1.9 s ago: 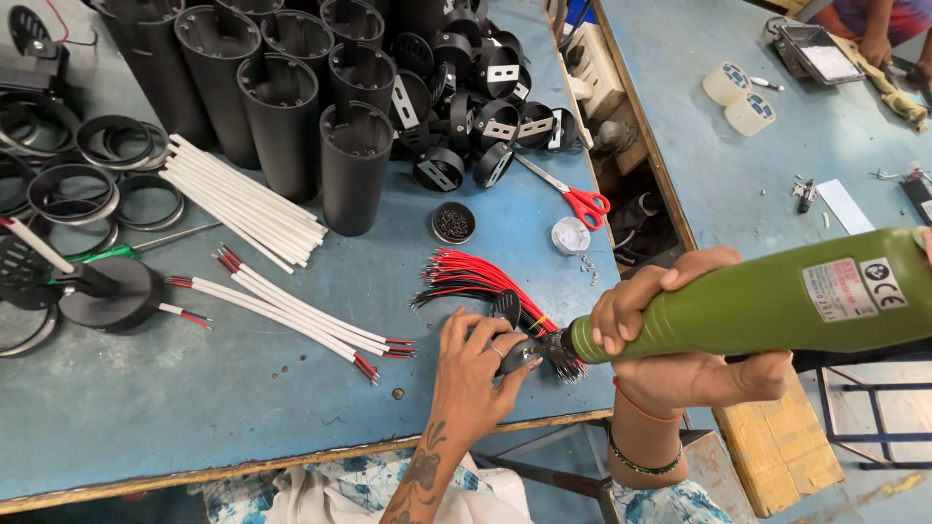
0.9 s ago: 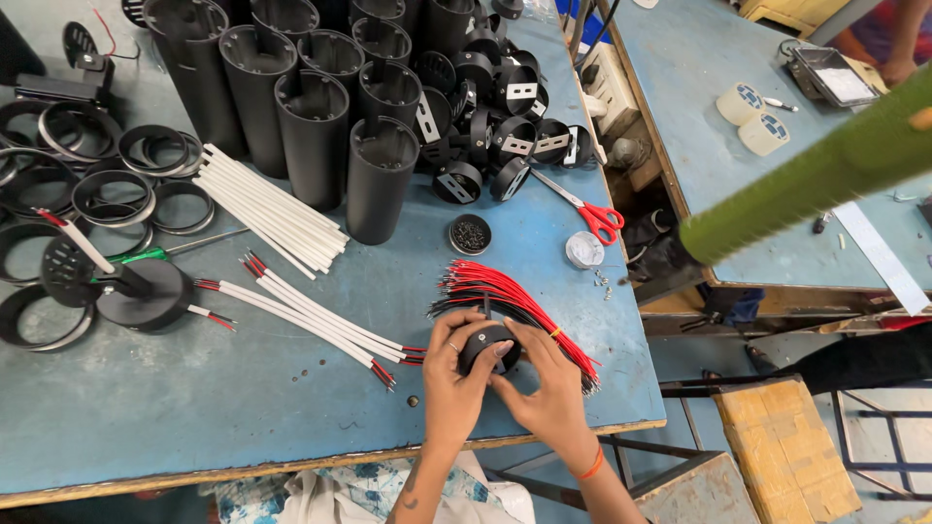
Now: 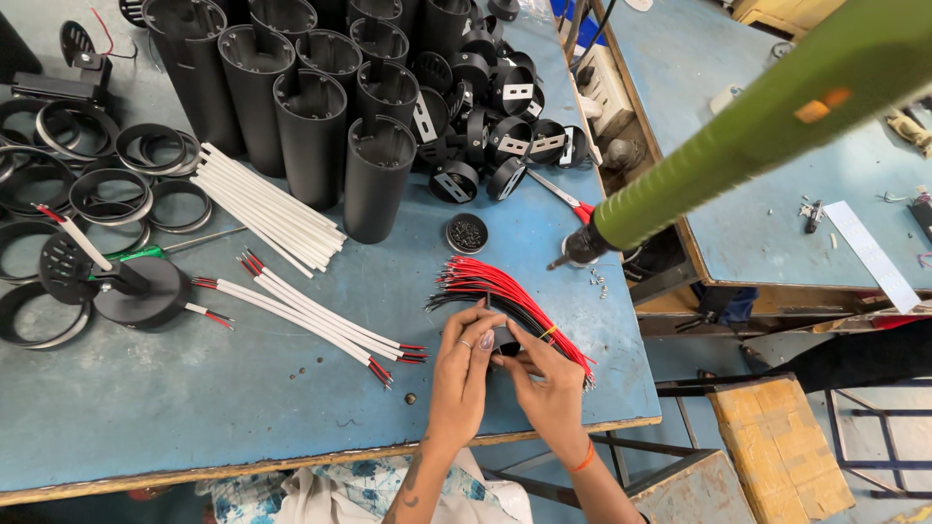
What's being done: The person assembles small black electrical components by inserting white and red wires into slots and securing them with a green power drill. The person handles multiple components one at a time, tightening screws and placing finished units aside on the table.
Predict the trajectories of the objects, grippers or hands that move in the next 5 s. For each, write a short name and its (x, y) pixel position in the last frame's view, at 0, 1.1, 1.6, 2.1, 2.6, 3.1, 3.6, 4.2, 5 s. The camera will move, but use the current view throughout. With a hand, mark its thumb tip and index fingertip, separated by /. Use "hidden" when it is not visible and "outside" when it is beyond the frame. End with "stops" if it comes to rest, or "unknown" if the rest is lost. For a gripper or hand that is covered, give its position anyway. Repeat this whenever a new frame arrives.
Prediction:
black round lamp mount with hinged disc: (501, 338) (495, 345) (469, 360) (472, 368) (480, 362) (484, 352) (488, 361) (477, 397) (478, 401)
white-sleeved red and black wire: (328, 313) (328, 313) (328, 313) (328, 313) (383, 294) (433, 222) (575, 256) (584, 359) (589, 382)
left hand: (486, 336)/(503, 319) (510, 362)/(483, 335) (496, 360)/(474, 327) (492, 360)/(472, 330) (503, 363)/(474, 322) (519, 358)/(474, 324) (495, 396)/(498, 369) (466, 426)/(464, 414) (460, 431)/(463, 423)
right hand: (505, 357)/(511, 317) (501, 367)/(510, 342) (461, 333)/(458, 315) (359, 329)/(360, 321) (375, 303)/(384, 288) (473, 258)/(451, 241) (594, 287)/(571, 277) (615, 369)/(605, 351) (621, 389)/(606, 364)

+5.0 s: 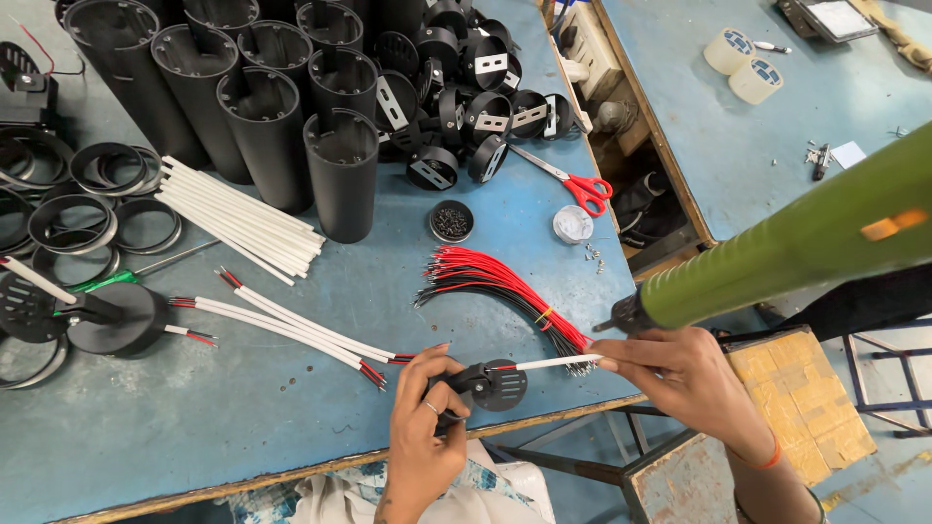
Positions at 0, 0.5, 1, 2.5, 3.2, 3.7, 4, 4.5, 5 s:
black round lamp mount with hinged disc: (466, 389) (466, 389) (469, 393) (480, 370) (479, 370) (475, 356) (473, 351) (474, 337) (474, 340)
white-sleeved red and black wire: (575, 360) (571, 365) (571, 366) (512, 340) (504, 352) (498, 344) (504, 337) (504, 329) (490, 332)
left hand: (452, 420)/(451, 412) (450, 422)/(454, 416) (451, 423)/(457, 418) (472, 399)/(475, 353) (484, 403)/(463, 342) (484, 390)/(450, 335) (480, 383)/(444, 328) (456, 359)/(425, 327) (438, 351)/(434, 344)
right hand: (609, 363)/(593, 339) (601, 367)/(589, 346) (596, 368)/(587, 353) (539, 350)/(528, 322) (536, 350)/(534, 337) (592, 304)/(589, 295) (585, 328)/(577, 314) (582, 326)/(576, 314) (577, 324)/(570, 312)

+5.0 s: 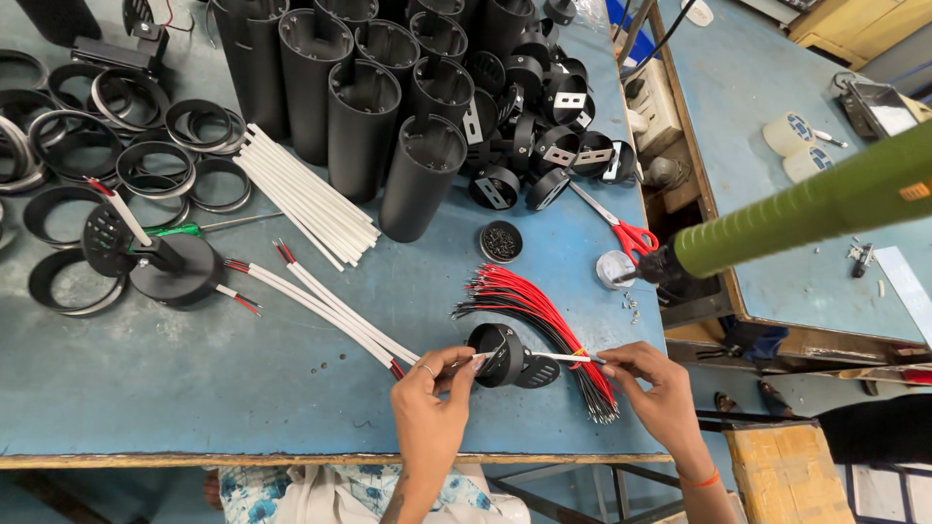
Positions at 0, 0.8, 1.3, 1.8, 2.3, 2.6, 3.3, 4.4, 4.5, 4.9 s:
black round lamp mount with hinged disc: (505, 358) (504, 355) (505, 353) (505, 356) (505, 356) (506, 356) (509, 353) (503, 380) (504, 381) (513, 374)
left hand: (474, 360)/(470, 352) (462, 361)/(461, 357) (470, 356)/(459, 346) (471, 361)/(463, 344) (464, 364)/(458, 351) (464, 363)/(460, 353) (484, 369)/(459, 328) (506, 407)/(489, 347) (510, 412)/(489, 348) (511, 395)/(491, 348)
right hand: (608, 367)/(603, 354) (612, 364)/(612, 365) (622, 364)/(615, 358) (636, 369)/(622, 363) (630, 377)/(620, 362) (626, 375)/(619, 361) (550, 391)/(560, 340) (553, 365)/(542, 351) (554, 363)/(543, 352) (551, 357)/(541, 344)

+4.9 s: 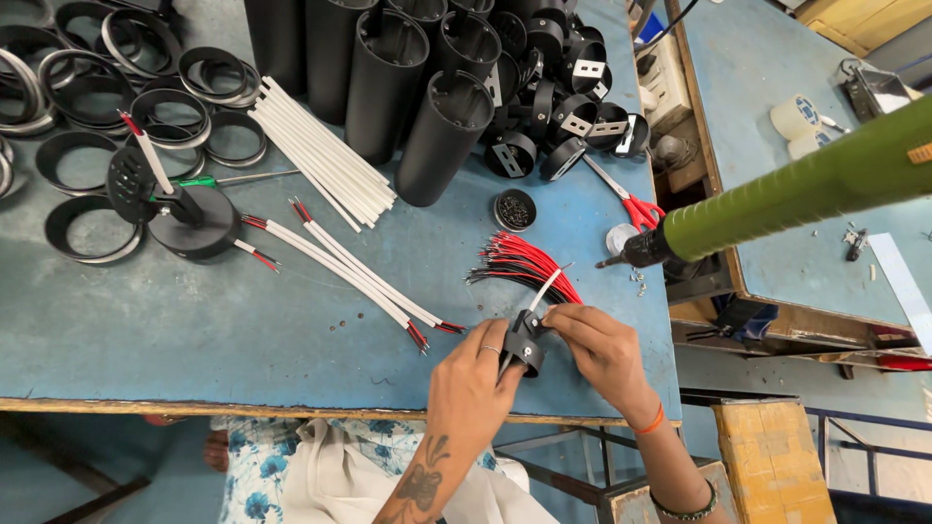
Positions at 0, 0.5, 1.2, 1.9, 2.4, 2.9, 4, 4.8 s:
black round lamp mount with hinged disc: (521, 345) (516, 343) (524, 348) (548, 366) (552, 368) (551, 366) (547, 364) (529, 345)
white-sleeved red and black wire: (530, 310) (527, 309) (524, 303) (543, 312) (553, 312) (557, 310) (545, 311) (526, 299)
left hand: (519, 366)/(501, 318) (519, 356)/(496, 316) (520, 365)/(507, 342) (525, 392)/(534, 361) (510, 391)/(536, 363) (514, 384)/(534, 360) (515, 385)/(529, 356) (536, 370)/(529, 329)
right hand: (559, 329)/(550, 317) (554, 326)/(546, 309) (545, 367)/(547, 325) (588, 329)/(576, 320) (557, 312)/(556, 312) (558, 311)/(558, 312) (567, 309)/(545, 309) (542, 364)/(547, 330)

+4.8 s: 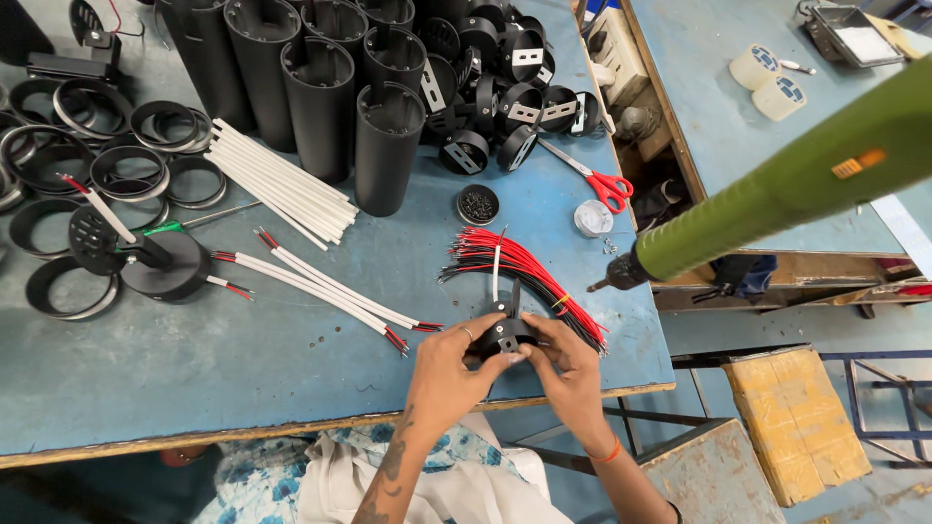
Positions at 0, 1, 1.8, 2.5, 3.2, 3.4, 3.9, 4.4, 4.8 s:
green electric screwdriver: (794, 178) (794, 178) (794, 178) (794, 178) (789, 99) (815, 191) (817, 300) (775, 289) (760, 280)
black round lamp mount with hinged disc: (505, 332) (502, 327) (517, 321) (514, 324) (528, 324) stops
white-sleeved red and black wire: (495, 288) (485, 282) (503, 275) (500, 277) (511, 279) (508, 277) stops
left hand: (513, 355)/(501, 317) (501, 341)/(495, 312) (500, 353)/(514, 319) (529, 343)/(521, 317) (538, 349)/(535, 324) (539, 347)/(534, 321) stops
right hand: (524, 348)/(523, 314) (496, 371)/(495, 370) (524, 357)/(526, 320) (531, 354)/(524, 316) (745, 189)/(708, 109) (862, 227)/(765, 168) outside/(805, 279) (864, 335)/(724, 268) (832, 330)/(698, 264)

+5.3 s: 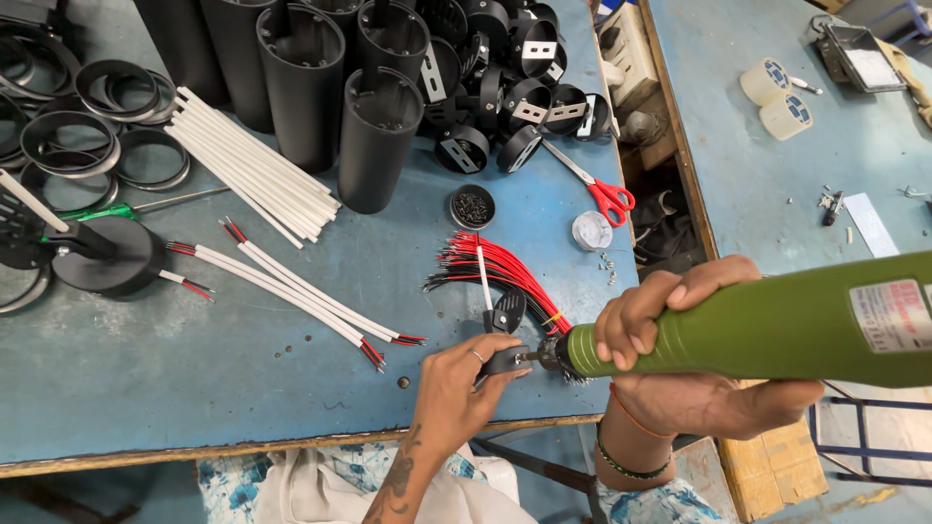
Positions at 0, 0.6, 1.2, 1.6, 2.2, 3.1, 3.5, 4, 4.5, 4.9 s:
green electric screwdriver: (757, 327) (773, 326) (836, 227) (836, 227) (836, 227) (769, 296) (752, 321) (742, 309) (741, 307) (733, 314)
black round lamp mount with hinged disc: (505, 346) (502, 349) (476, 346) (474, 349) (467, 340) (481, 337) (487, 347) (492, 344) stops
white-sleeved red and black wire: (486, 297) (480, 299) (468, 379) (481, 276) (428, 291) (455, 293) (454, 296) (461, 296) stops
left hand: (518, 370)/(514, 339) (520, 371)/(511, 344) (448, 363)/(445, 334) (482, 388)/(463, 345) (485, 369)/(458, 327) (506, 360)/(494, 330) (514, 365)/(506, 335) stops
right hand: (832, 397)/(690, 307) (848, 401)/(700, 315) (497, 388)/(513, 345) (510, 383)/(499, 352) (727, 264)/(791, 168) (862, 388)/(712, 300) (837, 404)/(675, 314) (806, 380)/(659, 300) (822, 358)/(655, 300) (809, 381)/(638, 303)

